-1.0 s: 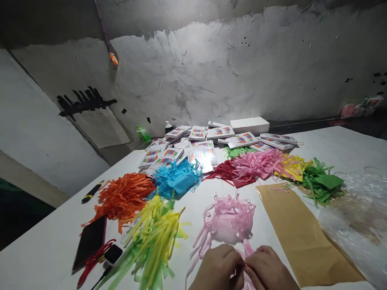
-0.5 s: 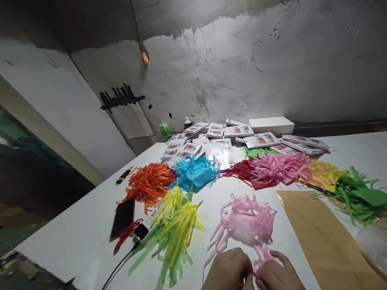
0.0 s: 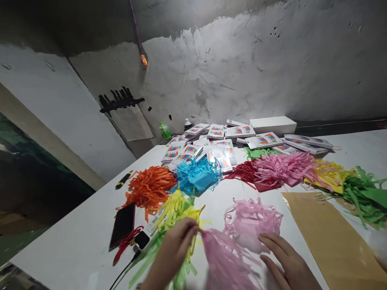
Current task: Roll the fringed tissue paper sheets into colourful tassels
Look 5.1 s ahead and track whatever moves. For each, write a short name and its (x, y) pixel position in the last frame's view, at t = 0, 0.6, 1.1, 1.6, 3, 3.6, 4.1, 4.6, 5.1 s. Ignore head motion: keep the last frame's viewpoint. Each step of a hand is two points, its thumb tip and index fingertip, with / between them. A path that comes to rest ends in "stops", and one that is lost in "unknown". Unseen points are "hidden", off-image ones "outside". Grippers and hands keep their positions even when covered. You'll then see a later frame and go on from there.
light pink tissue tassel: (223, 258) (192, 230) stops
light pink fringed tissue sheet: (253, 226) (266, 253) (277, 277) (285, 282) (271, 273) (270, 271) (272, 270) (271, 277) (267, 275)
left hand: (198, 227)/(200, 233) (252, 254)/(257, 256) outside/(280, 271) outside/(279, 272) (259, 271)/(264, 270) (256, 262)/(258, 268) (267, 281)/(270, 285) (255, 271)/(260, 280) (259, 271)/(259, 266)
right hand: (265, 252)/(254, 237) (298, 287)/(277, 289) outside/(279, 272) (332, 289)/(319, 266) (292, 274)/(286, 280) (296, 277)/(275, 268) (285, 287)/(274, 284) (287, 272)/(285, 282) (286, 282)/(276, 284)

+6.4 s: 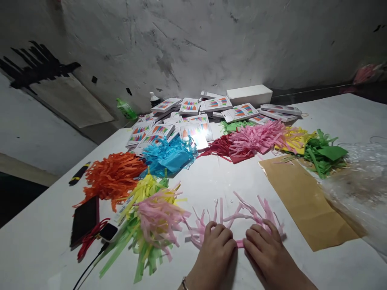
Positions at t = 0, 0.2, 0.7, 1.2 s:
right hand: (252, 246)/(244, 248) (245, 242)/(244, 252) (263, 248)/(254, 250) (262, 248)/(251, 253)

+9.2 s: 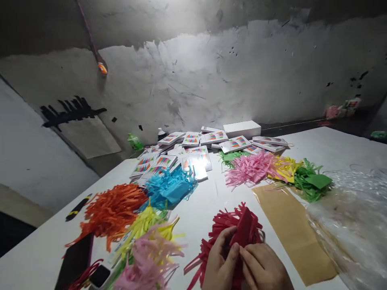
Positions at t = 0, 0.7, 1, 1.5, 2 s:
right hand: (245, 259)/(232, 253) (238, 254)/(243, 261) (246, 254)/(237, 251) (246, 251)/(245, 263) (245, 245)/(246, 251)

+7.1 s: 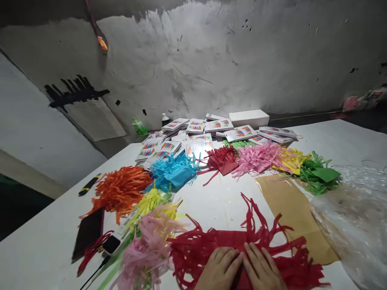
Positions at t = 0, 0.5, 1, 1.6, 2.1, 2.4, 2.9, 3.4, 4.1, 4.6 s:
red fringed tissue sheet: (241, 254) (241, 251) (243, 254) (244, 262) (242, 253) (240, 254) (241, 256) stops
left hand: (243, 281)/(248, 260) (246, 283)/(249, 267) (233, 273)/(246, 281) (232, 272)/(241, 274) (224, 238)/(227, 244) (225, 238)/(227, 244) (238, 252)/(236, 255) (227, 237)/(227, 245) (238, 249)/(233, 256) (230, 246)/(232, 252)

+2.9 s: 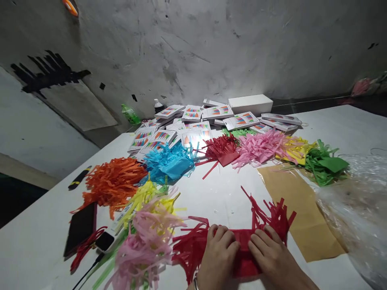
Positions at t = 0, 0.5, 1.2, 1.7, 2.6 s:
left hand: (240, 247)/(238, 250) (228, 232)/(228, 240) (240, 245)/(235, 251) (231, 241)/(234, 247) (242, 246)/(238, 253)
right hand: (258, 249)/(247, 246) (259, 227)/(256, 232) (255, 247)/(249, 253) (262, 243)/(263, 252) (256, 252)/(251, 259)

